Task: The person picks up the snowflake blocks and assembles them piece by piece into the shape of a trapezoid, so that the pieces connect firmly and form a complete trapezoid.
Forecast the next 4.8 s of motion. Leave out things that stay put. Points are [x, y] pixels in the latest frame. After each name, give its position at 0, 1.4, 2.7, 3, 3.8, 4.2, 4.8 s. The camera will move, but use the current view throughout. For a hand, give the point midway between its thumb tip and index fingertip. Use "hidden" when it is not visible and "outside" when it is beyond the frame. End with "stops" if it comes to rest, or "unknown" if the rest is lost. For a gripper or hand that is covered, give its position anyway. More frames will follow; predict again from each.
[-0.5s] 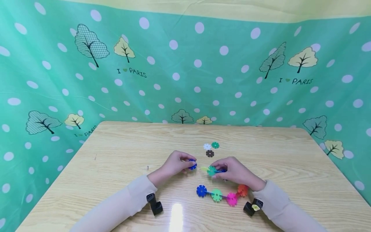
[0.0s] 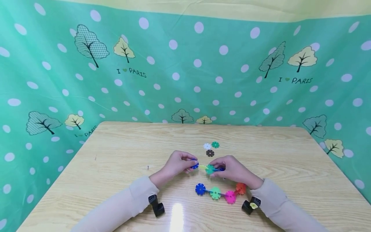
multicolored snowflake block assembly: [224, 186] [223, 184] [222, 191] [224, 193] [229, 195] stops
blue snowflake block: [194, 165] [198, 166] [200, 164] [203, 165] [207, 168] stops
white snowflake block: [208, 146] [208, 146] [208, 146] [208, 146] [208, 147] [207, 147] [198, 152]
left hand: [194, 163] [195, 163] [198, 161] [201, 160] [204, 146] [204, 147] [195, 152]
right hand: [206, 173] [203, 170] [202, 164] [203, 165] [208, 168] stops

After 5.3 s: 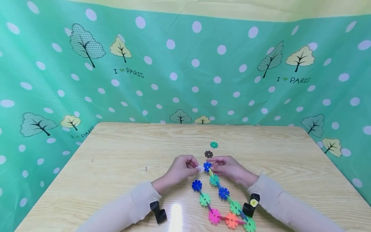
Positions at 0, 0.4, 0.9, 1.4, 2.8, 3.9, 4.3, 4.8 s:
multicolored snowflake block assembly: [224, 197] [223, 198] [222, 198] [219, 197] [207, 195] stops
white snowflake block: [200, 169] [202, 172] [204, 172] [204, 170] [203, 166] [207, 171] stops
brown snowflake block: [209, 154] [209, 154] [209, 154] [209, 154] [209, 154] [208, 154] [209, 154] [202, 157]
left hand: [196, 171] [198, 175] [199, 177] [199, 175] [199, 171] [204, 155] [206, 155] [200, 159]

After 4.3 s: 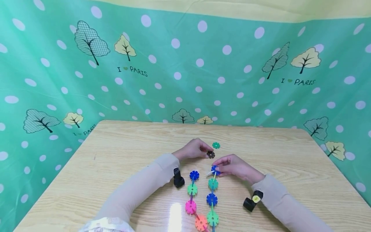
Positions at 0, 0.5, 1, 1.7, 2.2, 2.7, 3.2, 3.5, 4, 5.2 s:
multicolored snowflake block assembly: [210, 200] [210, 198] [210, 198] [210, 198] [210, 199] [210, 198] [209, 196] [205, 194] stops
blue snowflake block: [215, 170] [216, 169] [218, 169] [221, 173] [222, 173] [221, 173] [221, 173] [221, 172] [220, 173] [223, 174]
brown snowflake block: [211, 155] [204, 157] [202, 162] [205, 172] [206, 173] [207, 173] [208, 170] [207, 169] [207, 169] [209, 172]
left hand: [209, 155] [202, 159] [197, 164] [201, 171] [203, 172] [203, 171] [204, 169] [203, 167] [203, 167] [210, 147]

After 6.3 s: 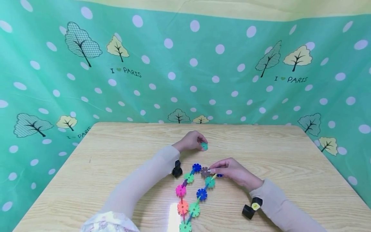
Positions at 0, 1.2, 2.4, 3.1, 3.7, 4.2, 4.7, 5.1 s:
green snowflake block: [204, 146] [198, 169] [200, 169] [200, 169] [200, 168] [201, 168] stops
left hand: [203, 148] [195, 171] [196, 171] [197, 170] [197, 169] stops

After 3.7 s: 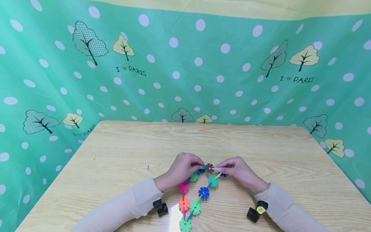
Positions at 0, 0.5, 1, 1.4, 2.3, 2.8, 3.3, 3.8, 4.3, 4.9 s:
blue snowflake block: [224, 175] [224, 173] [225, 174] [225, 178] [228, 180] [229, 182] stops
white snowflake block: [216, 169] [216, 168] [217, 169] [218, 174] [221, 177] stops
brown snowflake block: [210, 168] [209, 168] [210, 168] [211, 171] [214, 173] [214, 174] [215, 173] [216, 173] [215, 175] hidden

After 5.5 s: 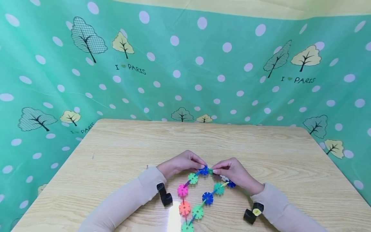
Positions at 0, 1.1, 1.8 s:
multicolored snowflake block assembly: [205, 197] [205, 179] hidden
blue snowflake block: [231, 184] [235, 175] hidden
white snowflake block: [224, 179] [229, 169] hidden
green snowflake block: [210, 171] [218, 157] hidden
left hand: [202, 169] [184, 164] unknown
right hand: [209, 172] [218, 160] unknown

